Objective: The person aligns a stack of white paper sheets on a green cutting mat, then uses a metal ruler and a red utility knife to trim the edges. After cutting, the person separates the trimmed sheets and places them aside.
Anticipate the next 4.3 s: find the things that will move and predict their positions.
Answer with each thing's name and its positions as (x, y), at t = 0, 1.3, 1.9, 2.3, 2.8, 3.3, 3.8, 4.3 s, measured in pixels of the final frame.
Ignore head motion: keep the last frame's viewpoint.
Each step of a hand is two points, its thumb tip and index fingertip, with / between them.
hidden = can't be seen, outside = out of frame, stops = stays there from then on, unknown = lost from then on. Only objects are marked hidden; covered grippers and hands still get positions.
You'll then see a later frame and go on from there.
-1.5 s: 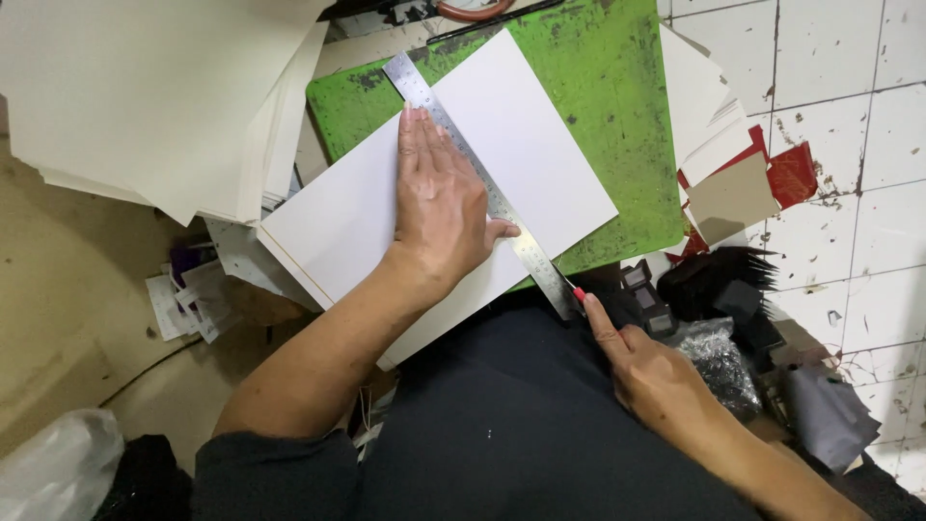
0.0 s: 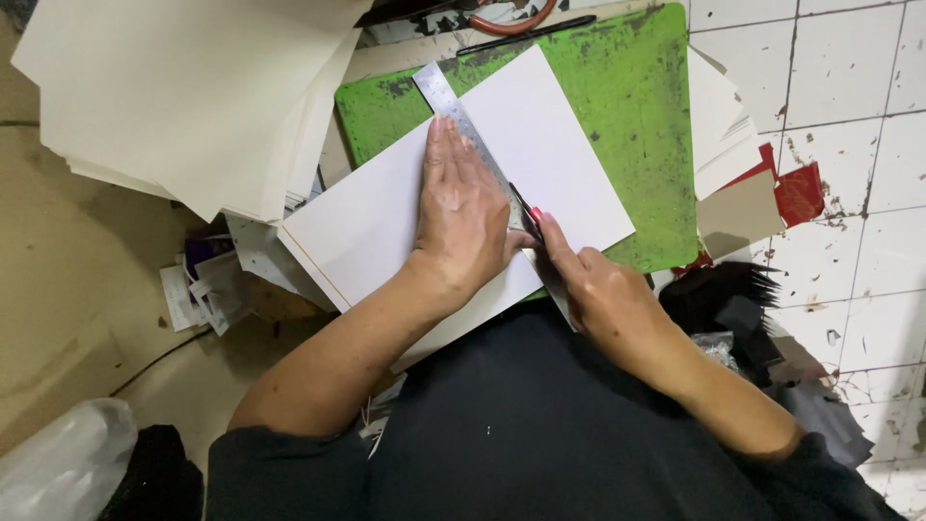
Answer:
red utility knife: (535, 217) (481, 112) (529, 206) (580, 291) (587, 231) (478, 117) (541, 222) (591, 305)
right hand: (575, 287)/(543, 219) (524, 179)/(492, 110) (567, 273)/(539, 207) (615, 369)/(594, 302) (627, 317)/(605, 238) (516, 184)/(486, 114) (581, 294)/(551, 226) (641, 385)/(604, 312)

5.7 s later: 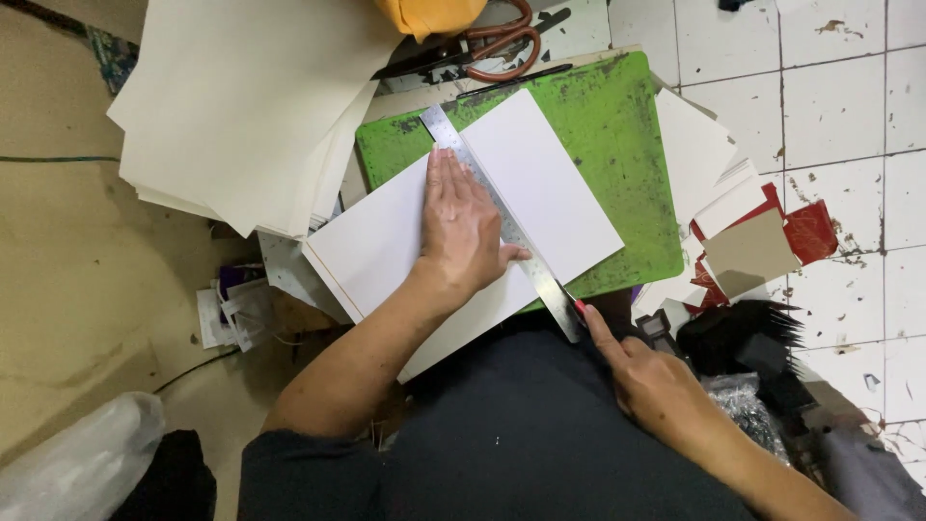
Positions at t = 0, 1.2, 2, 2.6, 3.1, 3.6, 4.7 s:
red utility knife: (579, 307) outside (741, 267) (723, 271) (641, 202) (622, 185) (622, 185)
metal ruler: (505, 224) (505, 224) (505, 224) (623, 184) stops
white paper stack with ruled margin: (437, 250) (437, 250) (437, 250) (440, 262) (438, 263) (454, 292) (532, 228)
white paper offcuts: (546, 185) (826, 191) (703, 151) stops
left hand: (531, 254)/(468, 165) (531, 264)/(476, 174) (519, 246)/(461, 174) (420, 206)/(370, 168) (395, 208)/(381, 198) (428, 262)/(413, 253) (395, 264)/(357, 233)
right hand: (629, 372)/(590, 308) (869, 237)/(890, 253) (687, 285)/(702, 288) (661, 287)/(685, 294) (625, 219)/(659, 194) (545, 245)/(548, 203) (645, 179)/(677, 136)

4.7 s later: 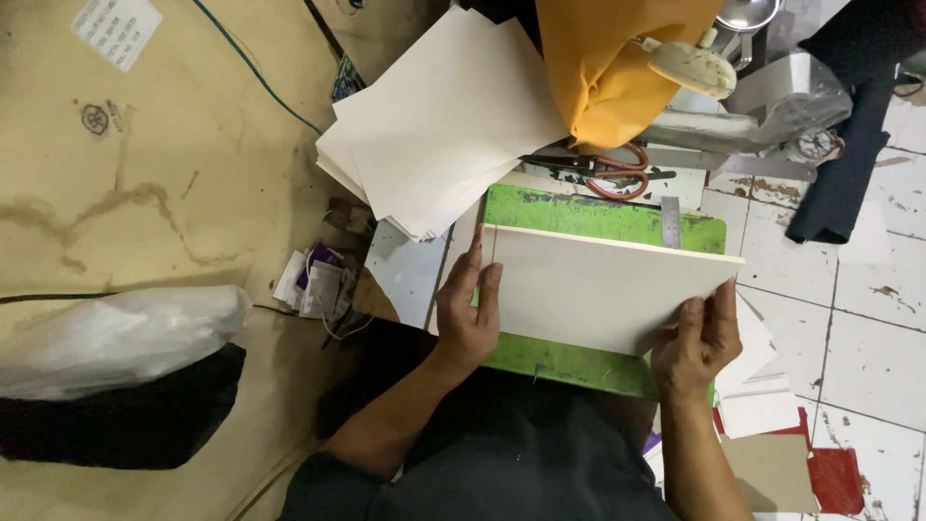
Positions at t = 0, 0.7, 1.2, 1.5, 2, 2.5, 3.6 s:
white paper stack with ruled margin: (605, 292) (501, 241) (495, 247) (503, 243) (511, 235) (524, 237) (790, 364)
left hand: (494, 271)/(482, 235) (468, 249)/(460, 250) (458, 253)/(452, 234) (455, 253)/(445, 235) (456, 276)/(440, 239) (480, 285)/(445, 237) (661, 338)/(664, 313)
right hand: (698, 306)/(734, 282) (527, 302)/(525, 279) (502, 333)/(505, 330) (522, 351)/(520, 351) (534, 355)/(556, 362) (690, 398)/(695, 391) (809, 402)/(809, 407)

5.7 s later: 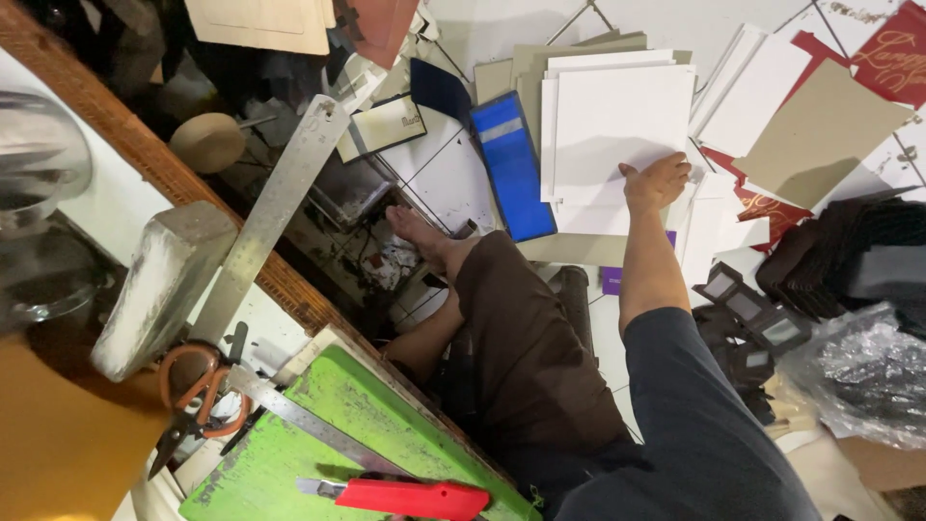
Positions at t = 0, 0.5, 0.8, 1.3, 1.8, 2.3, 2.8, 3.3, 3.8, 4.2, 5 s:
white paper stack with ruled margin: (619, 133) (601, 138) (601, 138) (601, 138) hidden hidden hidden hidden hidden hidden hidden
single square white sheet: (622, 127) (621, 130) (622, 137) (710, 100) (445, 307) (339, 448) (327, 491) stops
right hand: (622, 167)/(677, 160) (623, 170)/(674, 161) (655, 167)/(672, 168) (782, 179)/(787, 172) (537, 441)/(547, 446) outside outside outside outside outside outside

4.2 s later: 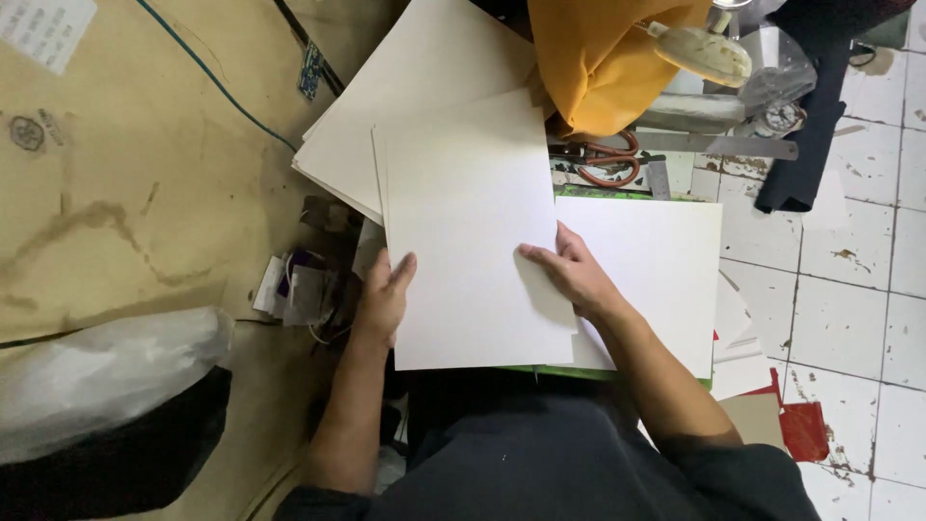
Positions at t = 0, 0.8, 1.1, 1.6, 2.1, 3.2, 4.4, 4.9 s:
bundle of large off-white sheets: (472, 234) (419, 124) (423, 124) (428, 133) (438, 140) (486, 251) (488, 287) (497, 286)
left hand: (405, 264)/(399, 256) (338, 109)/(335, 104) (354, 108)/(342, 104) (374, 127)/(347, 125) (383, 131)/(360, 138) (417, 268)/(399, 245) (506, 254)/(454, 180) (505, 249)/(460, 181)
right hand: (524, 249)/(528, 234) (469, 183)/(472, 168) (472, 187)/(475, 166) (488, 188)/(491, 171) (499, 181)/(509, 162) (548, 258)/(540, 230) (499, 326)/(479, 265) (517, 316)/(497, 276)

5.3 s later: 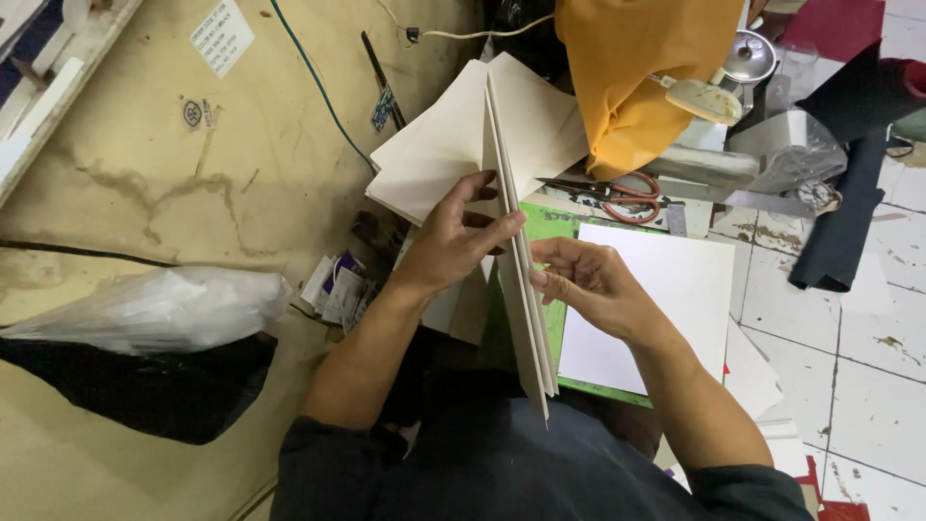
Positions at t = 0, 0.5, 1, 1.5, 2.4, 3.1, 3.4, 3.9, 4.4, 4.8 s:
right hand: (534, 279)/(520, 251) (540, 277)/(526, 254) (585, 262)/(576, 214) (539, 285)/(543, 241) (536, 286)/(541, 234) (525, 289)/(525, 255) (527, 290)/(525, 254) (534, 289)/(526, 252) (525, 291)/(523, 259) (526, 294)/(523, 265)

